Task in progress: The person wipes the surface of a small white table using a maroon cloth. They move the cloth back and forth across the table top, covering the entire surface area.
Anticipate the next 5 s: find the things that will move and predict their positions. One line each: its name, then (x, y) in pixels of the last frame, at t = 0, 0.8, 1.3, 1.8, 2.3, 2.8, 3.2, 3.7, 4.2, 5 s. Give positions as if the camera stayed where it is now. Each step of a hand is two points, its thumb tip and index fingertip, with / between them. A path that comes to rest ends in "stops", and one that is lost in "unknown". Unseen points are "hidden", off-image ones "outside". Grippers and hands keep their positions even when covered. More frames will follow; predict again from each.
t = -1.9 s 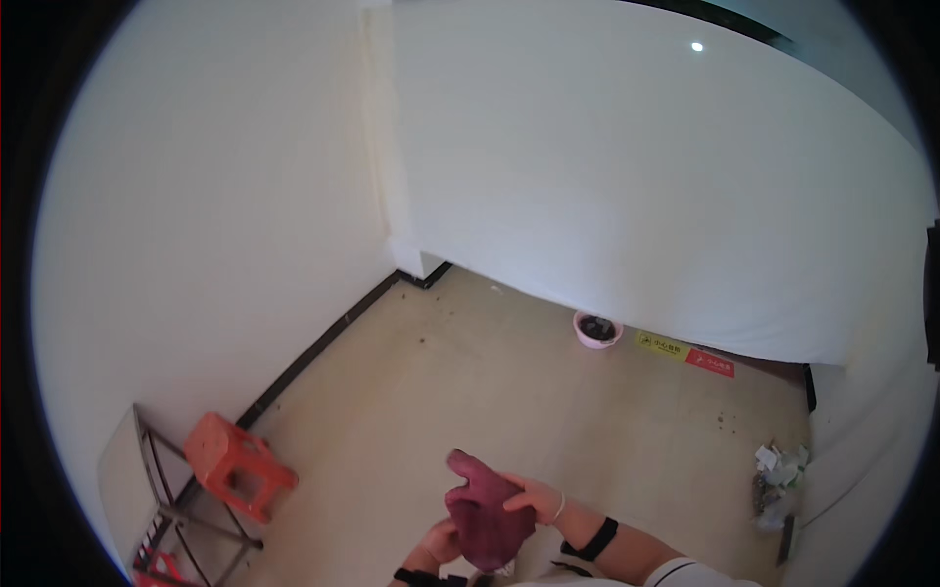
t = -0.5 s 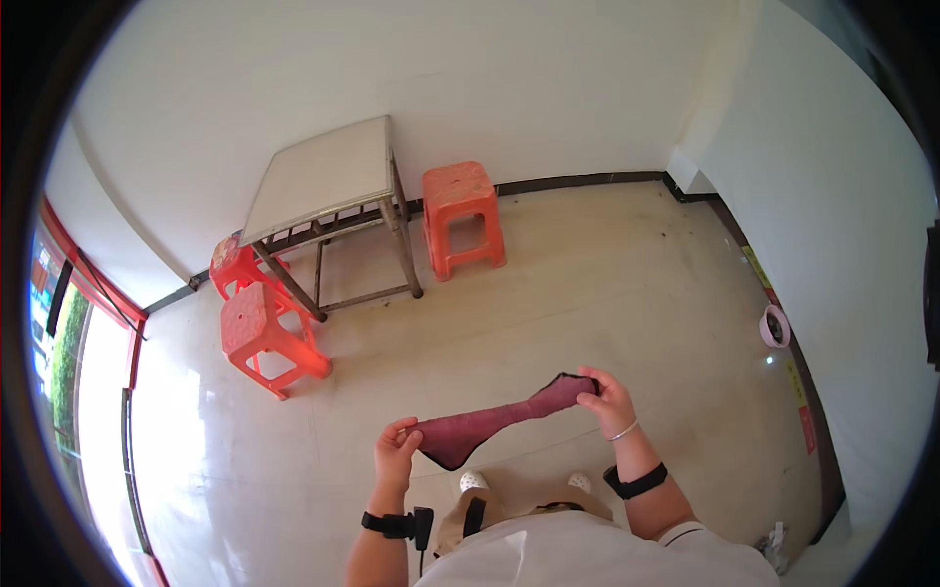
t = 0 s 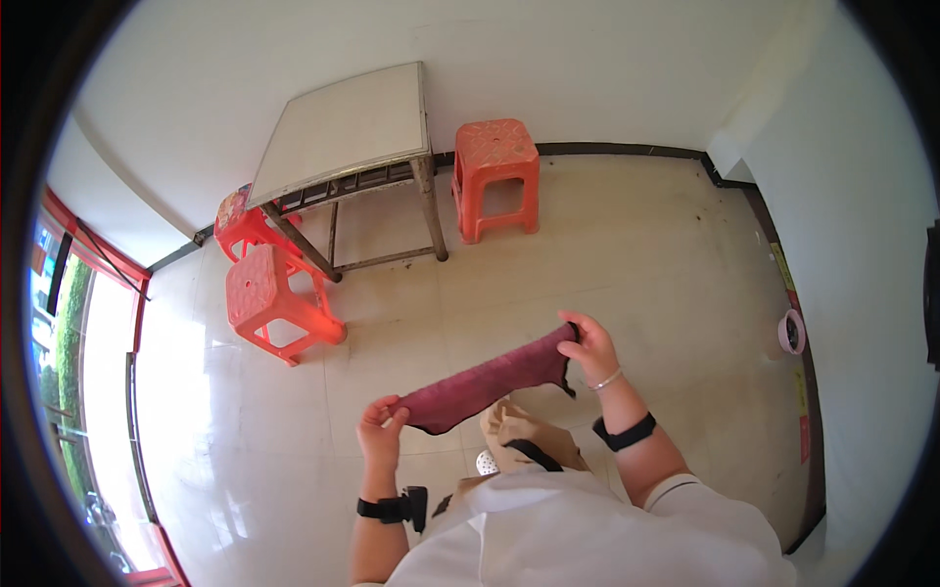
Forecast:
maroon cloth with black trim: (485, 384) (408, 288) (355, 229) (295, 147) (300, 156) stops
left hand: (404, 413)/(395, 399) (336, 306)/(329, 296) (287, 253)/(283, 242) (228, 167)/(225, 158) (239, 456)/(237, 457) (211, 445)/(215, 448) (185, 436)/(189, 439) (165, 344)/(169, 347) (176, 265)/(178, 266) (189, 253)/(192, 255)
right hand: (560, 347)/(561, 315) (466, 242)/(465, 219) (385, 183)/(391, 162) (333, 114)/(336, 98) (388, 286)/(395, 289) (284, 303)/(288, 300) (272, 320)/(277, 321) (229, 275)/(236, 273) (221, 367)/(224, 370) (202, 344)/(208, 348)

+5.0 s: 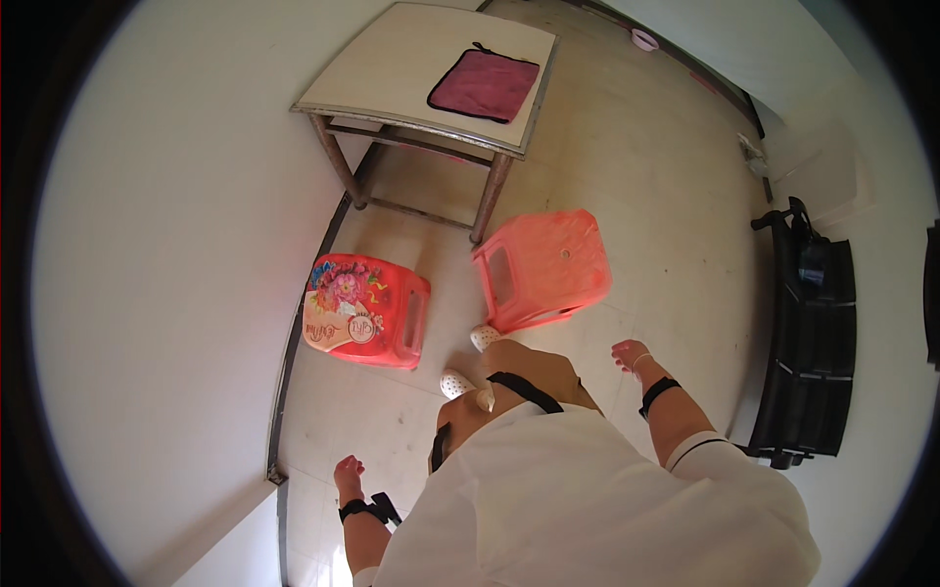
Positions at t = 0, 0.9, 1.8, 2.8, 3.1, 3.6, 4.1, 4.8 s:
maroon cloth with black trim: (485, 87) (485, 87) (485, 87) (488, 86) (488, 89) (446, 70) (430, 94) (430, 94)
small white table: (433, 69) (433, 69) (433, 69) (433, 69) (433, 69) (433, 69) (451, 80) (449, 84)
left hand: (353, 456)/(353, 455) (374, 422)/(374, 423) (376, 321)/(373, 325) (311, 194)/(311, 193) (389, 116)/(392, 113) (424, 73)/(441, 84) (321, 135)/(321, 155) (311, 141)/(319, 145)
right hand: (611, 355)/(610, 350) (598, 278)/(597, 276) (592, 229)/(589, 229) (469, 129)/(478, 113) (470, 126)/(474, 120) (431, 96)/(432, 90) (532, 159)/(546, 177) (534, 151)/(537, 171)

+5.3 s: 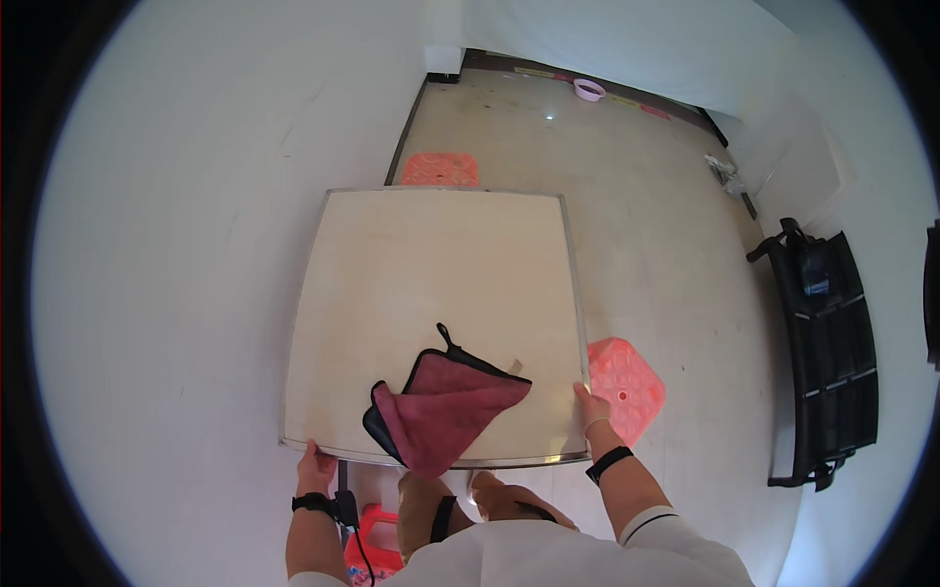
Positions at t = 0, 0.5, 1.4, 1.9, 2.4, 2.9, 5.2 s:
left hand: (308, 437)/(318, 436) (284, 366)/(275, 376) (314, 338)/(312, 347) (317, 336)/(310, 344) (299, 410)/(286, 408) (324, 416)/(323, 416) (317, 403)/(292, 393)
right hand: (576, 383)/(580, 397) (588, 310)/(588, 331) (586, 317)/(598, 333) (588, 322)/(612, 326) (503, 454)/(531, 425) (600, 450)/(624, 470) (483, 413)/(488, 389)

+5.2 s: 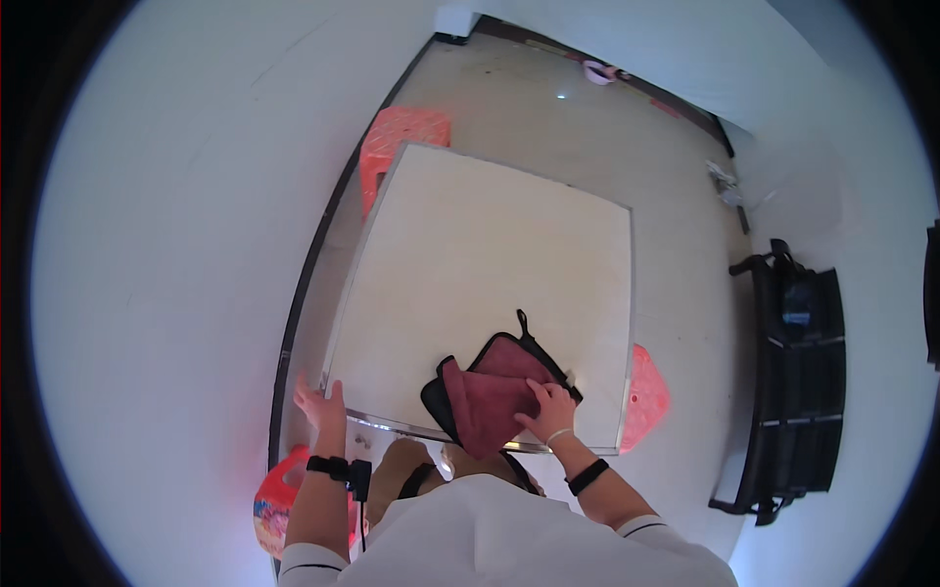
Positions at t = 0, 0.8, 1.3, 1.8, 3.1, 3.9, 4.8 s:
maroon cloth with black trim: (496, 393) (440, 399) (469, 387) (433, 404) (374, 417) (421, 419) (433, 394)
left hand: (338, 385)/(308, 373) (411, 362)/(417, 357) (434, 396)/(423, 358) (443, 387)/(448, 364) (364, 379)/(364, 340) (366, 435)/(368, 405) (387, 399)/(393, 368)
right hand: (526, 407)/(534, 385) (488, 398)/(487, 374) (493, 419)/(516, 376) (481, 435)/(494, 401) (509, 423)/(506, 380) (512, 452)/(511, 425) (515, 373)/(505, 327)

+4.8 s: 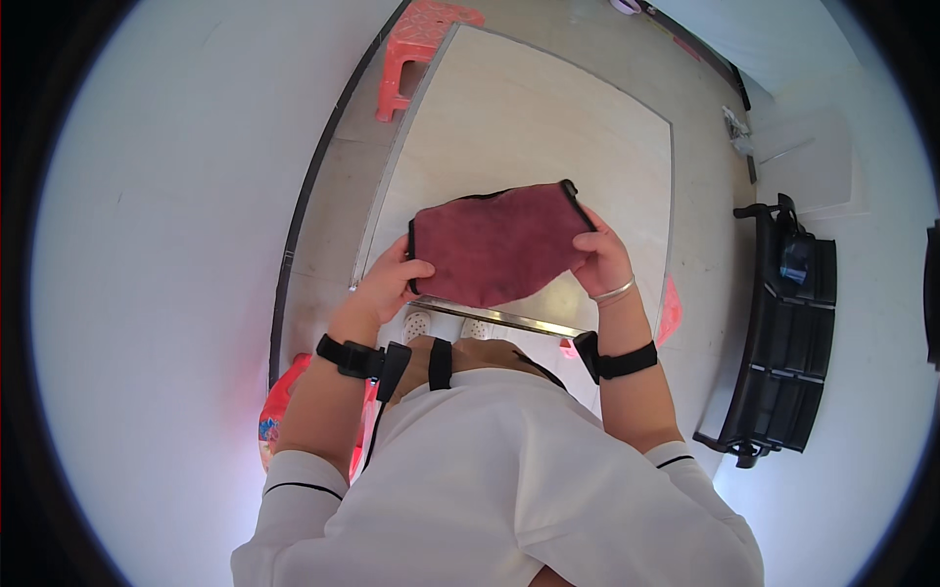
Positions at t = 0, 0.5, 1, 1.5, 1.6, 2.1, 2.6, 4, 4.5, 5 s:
maroon cloth with black trim: (496, 245) (449, 262) (448, 258) (386, 273) (387, 275) (398, 267) (393, 265) (394, 233) stops
left hand: (431, 266)/(433, 238) (424, 300)/(394, 258) (425, 308)/(407, 306) (352, 280)/(331, 277) (354, 280)/(332, 270) (368, 280)/(352, 266) (365, 257)/(365, 264) (367, 252)/(362, 228) stops
right hand: (568, 238)/(556, 196) (486, 303)/(484, 276) (450, 258)/(436, 206) (410, 256)/(394, 213) (411, 270)/(391, 225) (407, 273)/(394, 229) (402, 263)/(390, 221) (411, 233)/(408, 186) (414, 237)/(408, 197) (413, 244)/(407, 203)

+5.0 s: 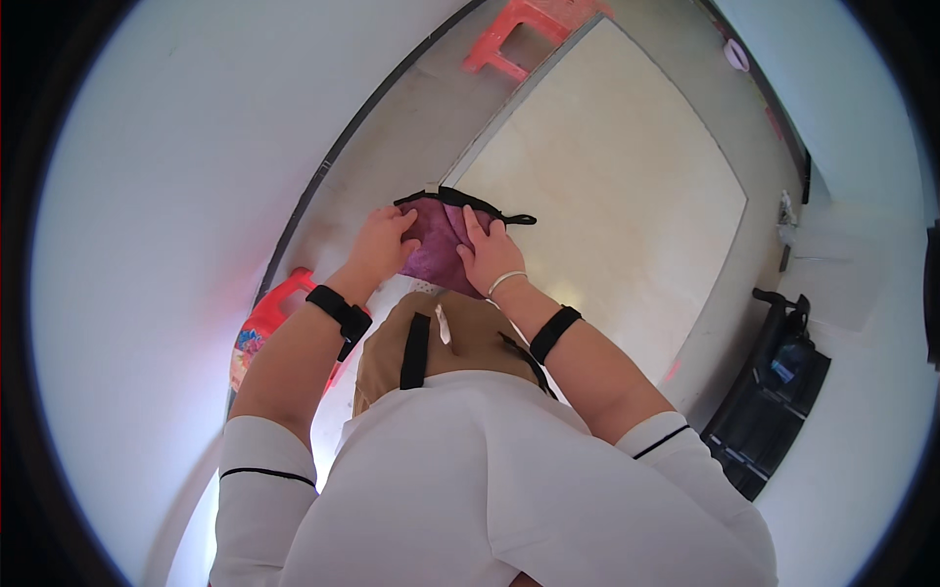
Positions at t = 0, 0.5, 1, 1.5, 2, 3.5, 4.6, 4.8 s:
maroon cloth with black trim: (445, 239) (437, 248) (439, 250) (450, 248) (458, 243) (476, 229) stops
left hand: (413, 245)/(414, 215) (410, 244)/(417, 219) (424, 243)/(436, 227) (438, 236)/(444, 225) (447, 229)/(449, 223) unknown
right hand: (462, 251)/(469, 208) (446, 263)/(462, 222) (446, 275)/(475, 242) (456, 266)/(485, 231) (463, 256)/(489, 223) (475, 240)/(498, 208) (475, 234)/(502, 207) (476, 232)/(503, 204)

